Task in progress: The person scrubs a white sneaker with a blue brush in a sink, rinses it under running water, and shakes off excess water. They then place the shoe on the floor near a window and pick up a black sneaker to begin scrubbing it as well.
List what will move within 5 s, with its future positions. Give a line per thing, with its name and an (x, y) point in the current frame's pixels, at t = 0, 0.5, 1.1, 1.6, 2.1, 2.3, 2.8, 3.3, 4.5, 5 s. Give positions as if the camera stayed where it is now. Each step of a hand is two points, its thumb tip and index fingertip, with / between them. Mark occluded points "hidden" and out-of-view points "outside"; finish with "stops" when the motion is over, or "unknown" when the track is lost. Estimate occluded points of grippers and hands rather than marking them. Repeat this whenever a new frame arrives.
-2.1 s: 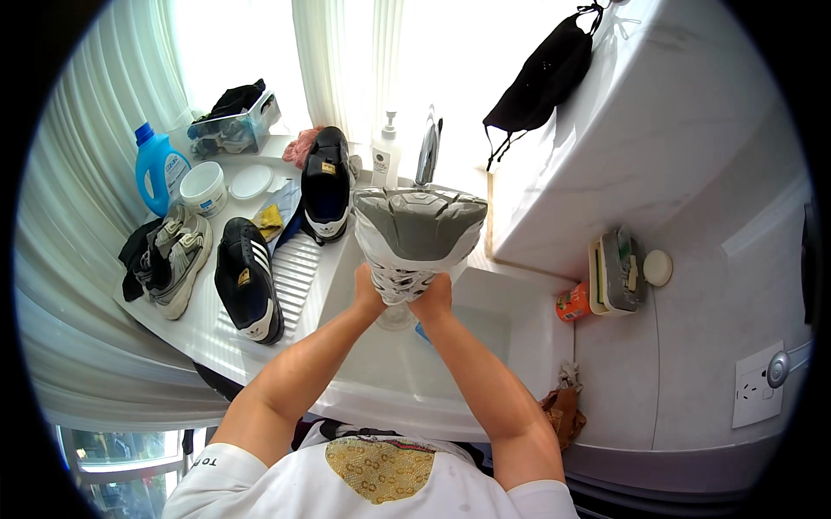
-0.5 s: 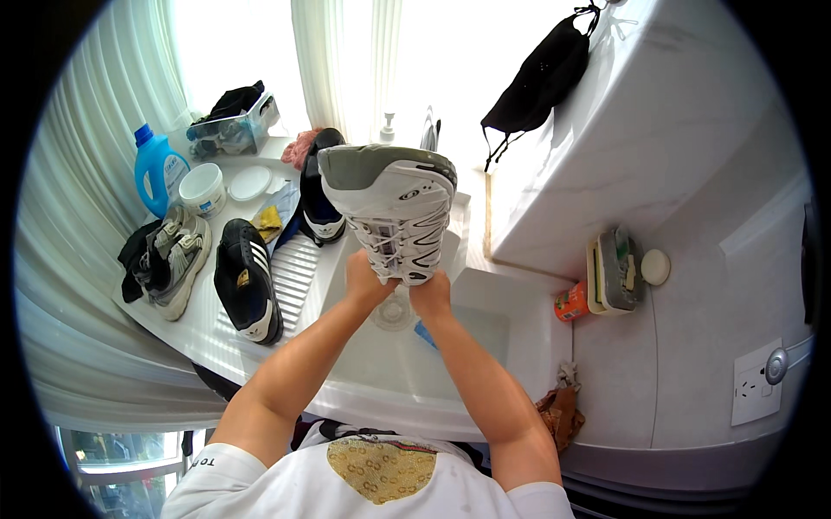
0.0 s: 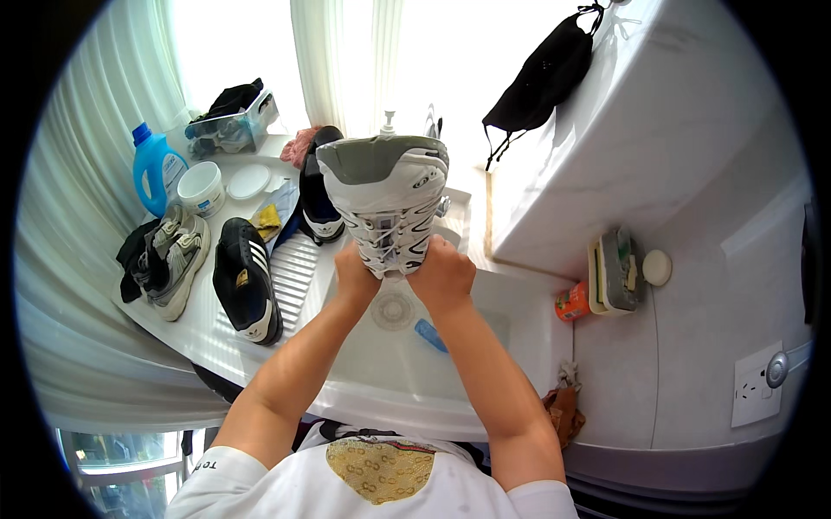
white sneaker with grey toe cap: (387, 202) (403, 189) (406, 217) (420, 243) (433, 248) (431, 246) (439, 249) (422, 220) (332, 287) (215, 495)
left hand: (386, 252)/(378, 239) (393, 247)/(389, 235) (396, 279)/(393, 270) (399, 266)/(390, 252) (414, 271)/(408, 260) (411, 271)/(405, 260) (413, 270)/(406, 260) (397, 290)/(384, 275) (357, 329)/(351, 329) (294, 455)/(293, 449)
right hand: (407, 255)/(430, 254) (417, 250)/(433, 248) (407, 286)/(413, 281) (392, 270)/(404, 261) (396, 274)/(408, 266) (395, 272)/(406, 264) (397, 274)/(411, 262) (417, 286)/(432, 277) (383, 333)/(412, 336) (318, 464)/(335, 461)

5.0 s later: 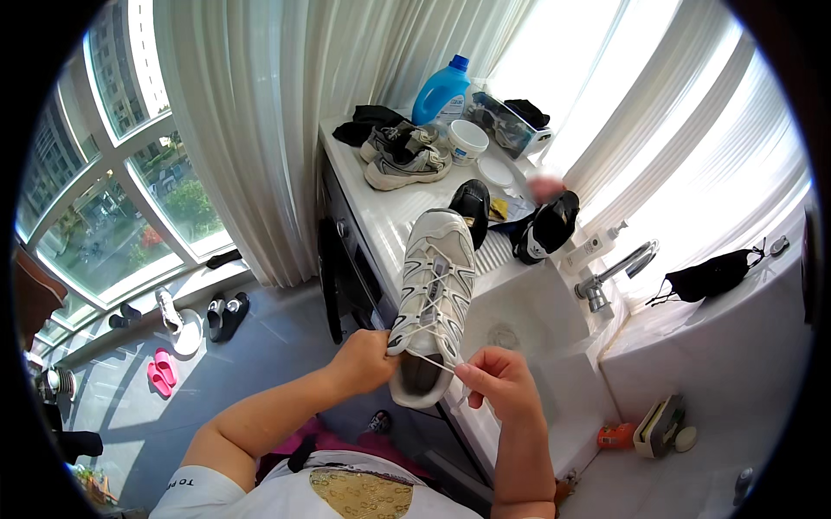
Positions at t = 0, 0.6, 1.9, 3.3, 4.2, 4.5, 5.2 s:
white sneaker with grey toe cap: (432, 301) (181, 324) (178, 302) (178, 299) (178, 299) hidden hidden
black sneaker with white stripes: (470, 211) (470, 211) (470, 211) (470, 211) (470, 211) (469, 217) (530, 339)
blue scrub brush: (518, 382) (518, 382) (518, 382) (518, 382) (518, 382) (518, 382) (498, 400)
left hand: (400, 351)/(396, 348) (192, 364)/(196, 368) (181, 325)/(185, 322) (184, 350)/(188, 355) (461, 343)/(474, 318) (459, 273)/(468, 252) (488, 373)/(499, 366)
right hand: (454, 367)/(460, 376) (198, 360)/(212, 336) (188, 328)/(191, 321) (230, 331)/(235, 332) (484, 435)/(489, 425) (520, 395)/(522, 390) (500, 426)/(501, 425)

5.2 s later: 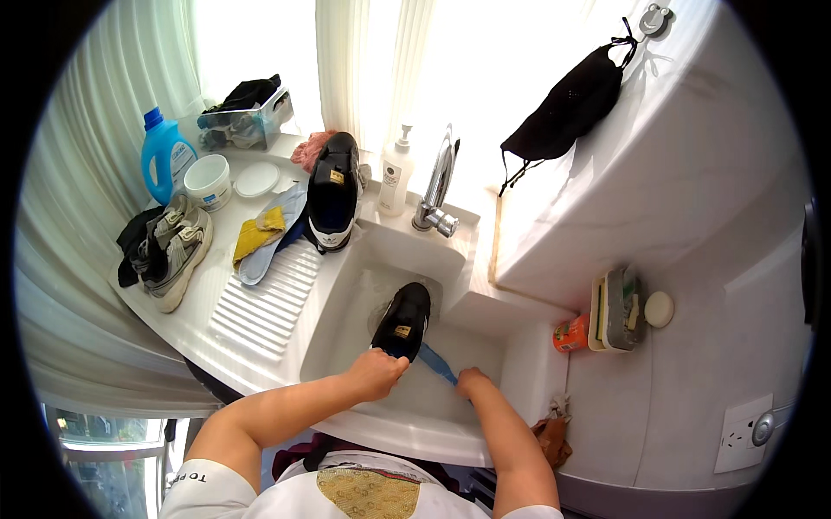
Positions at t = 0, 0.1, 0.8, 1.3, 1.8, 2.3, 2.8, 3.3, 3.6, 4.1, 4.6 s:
black sneaker with white stripes: (401, 324) (402, 322) (387, 322) (385, 324) (394, 325) (380, 340) (386, 335) (390, 325) (394, 325) (386, 336) (383, 324)
blue scrub brush: (440, 366) (442, 368) (441, 350) (433, 343) (440, 346) (388, 331) (377, 347) (418, 313) (411, 326) (412, 337) (422, 324)
left hand: (392, 383)/(395, 370) (386, 378)/(392, 366) (392, 333)/(376, 327) (367, 301)/(375, 308) (374, 304)/(383, 308) (364, 323)/(377, 324) (361, 316)/(379, 318) (368, 306)/(382, 311) (397, 299)/(406, 307) (392, 326)/(388, 331) (407, 299)/(397, 313)
right hand: (461, 389)/(463, 384) (467, 391)/(467, 388) (447, 372)/(453, 360) (442, 364)/(444, 355) (446, 368)/(450, 352) (413, 356)/(408, 339) (408, 370)/(402, 351) (433, 342)/(431, 329) (425, 349)/(423, 335) (430, 362)/(430, 348) (430, 357)/(431, 343)

